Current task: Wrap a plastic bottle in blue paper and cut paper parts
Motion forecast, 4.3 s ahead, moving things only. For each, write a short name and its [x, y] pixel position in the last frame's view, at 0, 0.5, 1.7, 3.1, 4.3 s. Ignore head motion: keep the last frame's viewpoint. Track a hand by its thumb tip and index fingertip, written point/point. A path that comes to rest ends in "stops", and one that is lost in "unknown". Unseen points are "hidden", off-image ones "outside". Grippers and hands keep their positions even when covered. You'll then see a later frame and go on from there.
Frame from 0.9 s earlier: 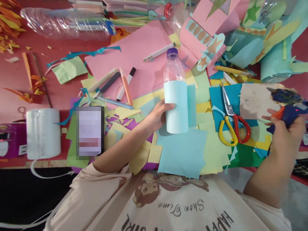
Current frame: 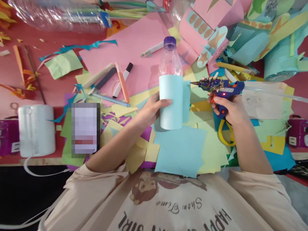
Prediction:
plastic bottle wrapped in blue paper: [171, 87] [173, 87] [173, 86] [166, 80] [160, 75]
dark blue hot glue gun: [223, 91] [227, 92] [225, 93] [220, 96] [217, 99]
left hand: [172, 100]/[173, 96] [172, 103]/[174, 99] [172, 103]/[173, 97] [167, 97]/[170, 93] [161, 92]/[166, 92]
right hand: [212, 99]/[212, 97] [209, 99]/[215, 101] [209, 100]/[216, 102] [207, 104]/[211, 106] [205, 107]/[209, 109]

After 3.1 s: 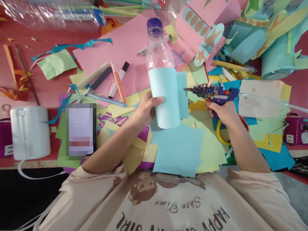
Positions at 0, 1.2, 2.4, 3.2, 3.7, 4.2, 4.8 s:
plastic bottle wrapped in blue paper: [162, 79] [157, 74] [157, 74] [151, 69] [146, 65] [141, 62] [137, 59]
dark blue hot glue gun: [218, 95] [215, 98] [214, 100] [212, 101] [211, 102] stops
left hand: [163, 96]/[167, 93] [158, 92]/[164, 91] [159, 91]/[161, 89] [154, 88]/[157, 87] [149, 85]/[154, 85] [146, 83]/[149, 81] [141, 80]/[143, 77]
right hand: [204, 103]/[209, 105] [203, 106]/[207, 109] [200, 107]/[206, 109] [201, 109]/[205, 110] stops

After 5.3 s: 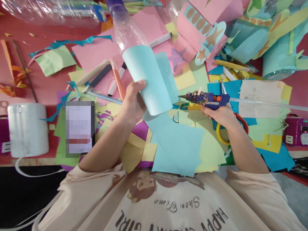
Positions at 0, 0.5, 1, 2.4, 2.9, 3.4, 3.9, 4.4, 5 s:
plastic bottle wrapped in blue paper: [140, 58] [152, 67] [156, 71] [169, 84] [173, 88] [174, 88] [170, 85] [175, 87] [176, 91]
dark blue hot glue gun: [210, 100] [243, 89] [257, 101] stops
left hand: [144, 79]/[150, 79] [153, 87]/[154, 85] [158, 91]/[160, 86] [168, 100]/[170, 96] [174, 104]/[173, 97] [175, 105]/[175, 99] [169, 101]/[171, 98] [175, 108]/[174, 98] [165, 92]/[177, 98]
right hand: [200, 107]/[205, 110] [229, 101]/[230, 101] [261, 105]/[261, 110] [190, 108]/[193, 111] [186, 110]/[191, 115] [185, 112]/[190, 116] [189, 109]/[192, 113] [185, 112]/[189, 117] [187, 111]/[180, 97]

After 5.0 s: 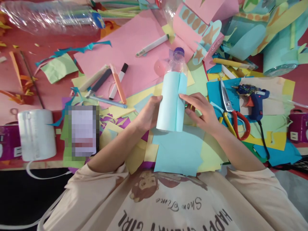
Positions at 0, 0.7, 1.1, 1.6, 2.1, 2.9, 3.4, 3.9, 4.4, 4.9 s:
plastic bottle wrapped in blue paper: [174, 92] [176, 99] [176, 90] [179, 91] [174, 92] [173, 91] [174, 92] [181, 98] [176, 93] [159, 80]
left hand: [164, 93]/[176, 99] [165, 97]/[179, 103] [166, 91]/[180, 95] [177, 104]/[175, 90] [176, 101]/[172, 91] [174, 99]/[172, 90] [175, 100]/[172, 92] [181, 111]/[177, 96] [176, 105]/[173, 91] [168, 97]/[162, 84]
right hand: [186, 111]/[178, 98] [194, 104]/[185, 91] [188, 100]/[188, 95] [179, 104]/[185, 89] [177, 116]/[180, 88] [201, 96]/[196, 89] [187, 115]/[175, 114] [195, 105]/[180, 98] [193, 105]/[187, 88] [182, 114]/[188, 84]

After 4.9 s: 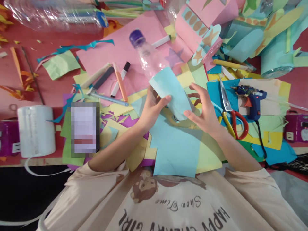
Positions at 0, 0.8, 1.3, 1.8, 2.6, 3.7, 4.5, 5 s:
plastic bottle wrapped in blue paper: [162, 78] [177, 66] stops
light blue paper strip: [163, 133] [163, 133] [163, 133] [165, 112] hidden [171, 114] [178, 114] [180, 120]
left hand: [170, 95]/[164, 83] [170, 96]/[169, 84] [154, 85]/[156, 93] [147, 85]/[156, 92] unknown
right hand: [183, 113]/[190, 83] [184, 119]/[177, 115] [174, 122]/[169, 114] [175, 120]/[172, 114] [179, 123]/[172, 101] [174, 134]/[181, 138] [191, 100]/[195, 96] [189, 102]/[189, 99]

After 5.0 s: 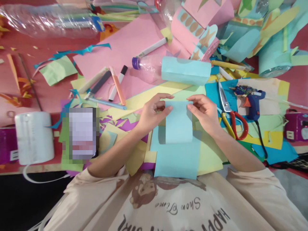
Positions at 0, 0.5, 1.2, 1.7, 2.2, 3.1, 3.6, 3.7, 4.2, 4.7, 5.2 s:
light blue paper strip: [179, 123] [179, 123] [179, 123] [179, 123] [177, 124] [188, 104] [176, 95] [177, 95] [184, 90] [186, 86] [186, 86]
left hand: [173, 107]/[172, 99] [172, 106]/[172, 99] [173, 107]/[174, 100] [172, 107]/[175, 101] [171, 107]/[176, 102] [173, 109]/[175, 95] [153, 89]/[145, 81] [153, 89]/[147, 81] [159, 92]/[152, 84] [159, 93]/[156, 89] [160, 94]/[160, 91]
right hand: [187, 104]/[188, 101] [187, 104]/[189, 101] [187, 105]/[189, 102] [187, 105]/[189, 102] [186, 105]/[187, 104] [208, 92]/[211, 100] [202, 93]/[207, 103] [203, 92]/[207, 102] [210, 89]/[211, 98] [213, 88]/[213, 98] [212, 89]/[213, 97]

